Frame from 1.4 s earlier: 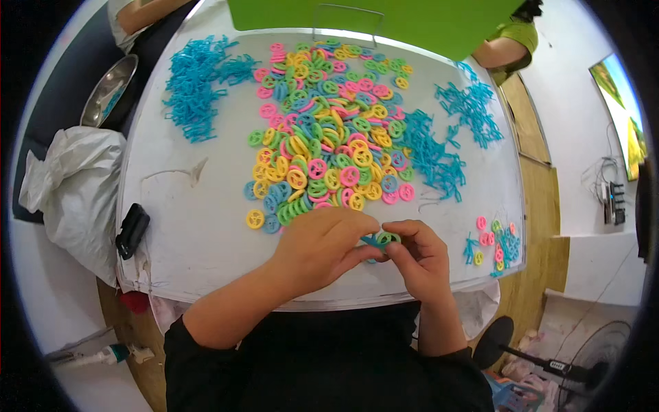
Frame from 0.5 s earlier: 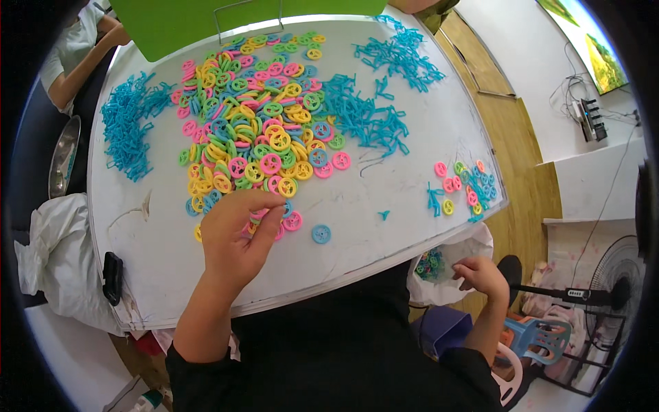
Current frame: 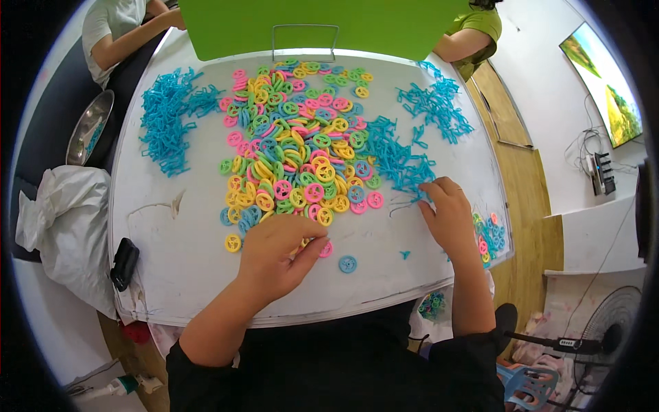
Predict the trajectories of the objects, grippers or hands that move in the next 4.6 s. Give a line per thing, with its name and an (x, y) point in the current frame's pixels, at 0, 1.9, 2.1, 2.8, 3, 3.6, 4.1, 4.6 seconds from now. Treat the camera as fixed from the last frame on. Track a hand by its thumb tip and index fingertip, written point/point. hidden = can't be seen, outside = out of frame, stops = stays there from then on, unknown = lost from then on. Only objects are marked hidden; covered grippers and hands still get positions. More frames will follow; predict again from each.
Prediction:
blue toy bicycle frame: (422, 196) (321, 223) (321, 223) (329, 215) (328, 215) (322, 224) (316, 226) (339, 244)
yellow toy wheel: hidden (365, 199) (356, 225) (343, 215) (343, 213) (341, 210) (339, 218) (361, 233)
left hand: (320, 242)/(322, 233) (326, 234)/(323, 215) (325, 233)/(323, 214) (322, 228)/(320, 213) (323, 228)/(324, 213) (325, 232)/(317, 203) (325, 239)/(317, 210) (345, 261)/(343, 227)
right hand: (427, 201)/(429, 187) (374, 203)/(366, 191) (361, 226)/(358, 216) (347, 208)/(346, 208) (346, 206)/(345, 207) (344, 203)/(344, 190) (346, 231)/(336, 201) (359, 228)/(353, 216)

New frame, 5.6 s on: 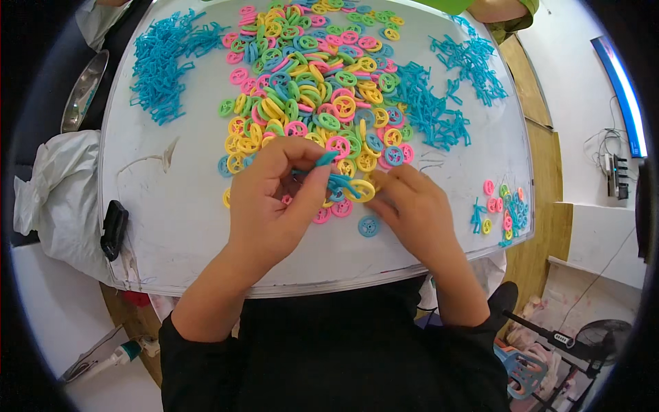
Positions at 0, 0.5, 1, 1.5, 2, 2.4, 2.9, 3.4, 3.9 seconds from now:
blue toy bicycle frame: (336, 180) (351, 194) (360, 197) (358, 193) (358, 204) (374, 204) hidden hidden hidden
yellow toy wheel: (359, 191) (372, 211) (376, 212) (364, 208) (359, 225) hidden hidden hidden hidden
yellow toy wheel: (375, 182) (401, 183) (378, 176) (375, 179) (373, 192) (387, 195) hidden hidden hidden
left hand: (320, 170)/(322, 153) (341, 188)/(348, 166) (350, 196)/(353, 176) (345, 201)/(344, 188) (352, 207)/(348, 195) (365, 227)/(364, 204) (343, 204)/(349, 192) (331, 196)/(343, 188) (350, 205)/(354, 186)
right hand: (381, 199)/(381, 175) (404, 185)/(396, 176) (382, 170)/(380, 173) (377, 184)/(376, 152) (371, 205)/(368, 166) (394, 203)/(379, 177) (483, 286)/(484, 277) (468, 166)/(469, 150) (464, 163)/(462, 153)

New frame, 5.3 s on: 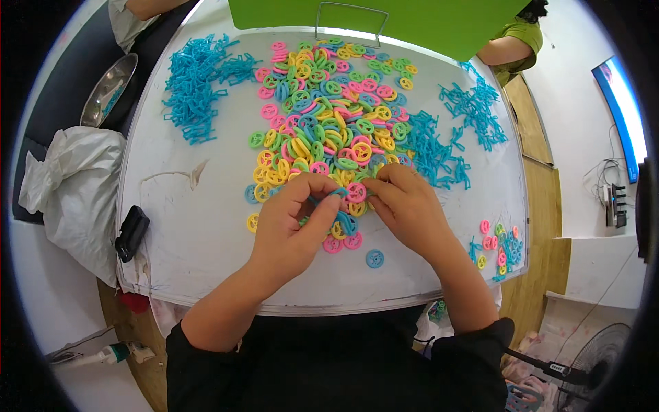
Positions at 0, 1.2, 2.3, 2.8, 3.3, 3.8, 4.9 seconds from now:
blue toy bicycle frame: (338, 198) (375, 223) (371, 234) (353, 247) (377, 252) (330, 189) (357, 223)
green toy wheel: hidden (386, 211) (382, 227) (373, 247) (364, 265) (328, 223) hidden
green toy wheel: hidden hidden hidden hidden hidden (346, 155) (379, 214)
left hand: (329, 204)/(333, 190) (367, 236)/(362, 228) (363, 233)/(361, 224) (357, 224)/(347, 223) (377, 256)/(379, 230) (336, 203)/(329, 183) (360, 231)/(360, 205)
right hand: (374, 201)/(368, 184) (391, 205)/(387, 202) (380, 239)/(388, 203) (373, 273)/(359, 262) (391, 252)/(391, 249) (360, 174)/(348, 157) (388, 211)/(382, 193)

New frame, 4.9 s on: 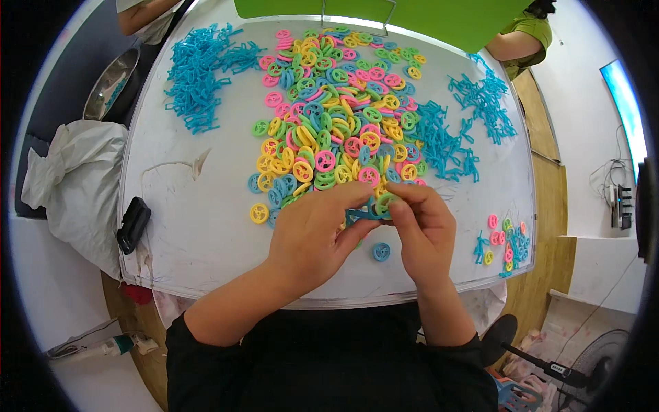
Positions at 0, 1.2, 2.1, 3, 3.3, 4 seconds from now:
blue toy bicycle frame: hidden hidden (452, 203) (375, 231) (381, 223) (339, 173)
left hand: (368, 223)/(368, 195) (358, 220)/(361, 196) (350, 204)/(354, 189) (377, 258)/(383, 225) (368, 237)/(378, 216) (339, 191)/(331, 170)
right hand: (397, 203)/(391, 183) (470, 311)/(474, 301) (466, 209)/(465, 195) (390, 241)/(392, 224) (385, 236)/(389, 218) (374, 178)/(378, 168)

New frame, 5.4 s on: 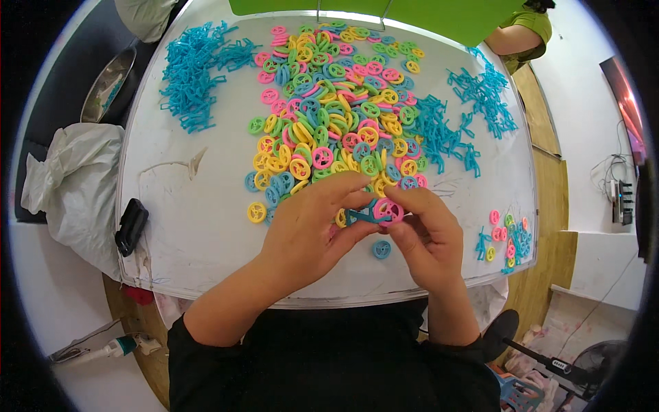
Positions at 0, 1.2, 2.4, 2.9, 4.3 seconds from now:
blue toy bicycle frame: (364, 214) (326, 176) (361, 212) (371, 216) (393, 228)
pink toy wheel: (388, 211) (357, 186) (382, 223) (389, 231) hidden
pink toy wheel: hidden hidden (399, 204) (387, 200) (402, 224)
left hand: (366, 233)/(367, 199) (307, 168)/(312, 137) (349, 200)/(348, 182) (363, 216)/(367, 201) (379, 243)/(379, 222)
right hand: (392, 218)/(390, 189) (405, 176)/(395, 167) (403, 210)/(398, 201) (390, 192)/(383, 190) (407, 231)/(393, 207)

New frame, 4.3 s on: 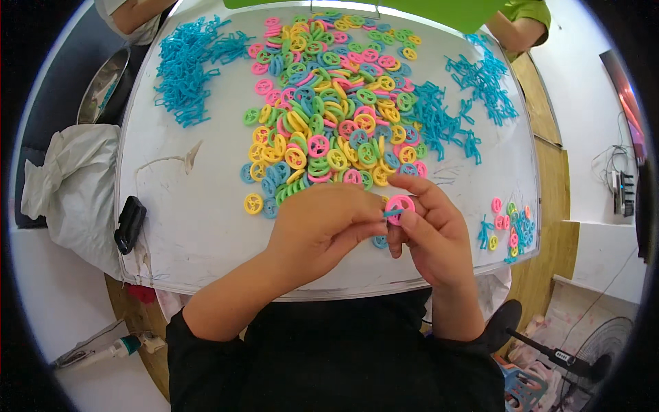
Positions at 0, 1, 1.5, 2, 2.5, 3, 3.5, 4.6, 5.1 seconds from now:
blue toy bicycle frame: hidden hidden (472, 160) (426, 219) (369, 220) (260, 124) (288, 139) (300, 144) (357, 179)
pink toy wheel: hidden hidden hidden hidden hidden (350, 179) (357, 179) (363, 187) (382, 183)
left hand: (376, 231)/(375, 209) (335, 189)/(339, 182) (332, 189)/(336, 182) (363, 212)/(369, 186) (376, 245)/(376, 207) (277, 146)/(262, 122) (297, 151)/(286, 129) (306, 155)/(301, 138) (348, 190)/(350, 170)
right hand: (404, 218)/(389, 193) (496, 205)/(500, 197) (488, 171)/(490, 170) (450, 217)/(442, 217) (389, 236)/(391, 217) (383, 161)/(381, 145) (360, 181)/(366, 167) (365, 187)/(367, 173) (385, 177)/(376, 164)

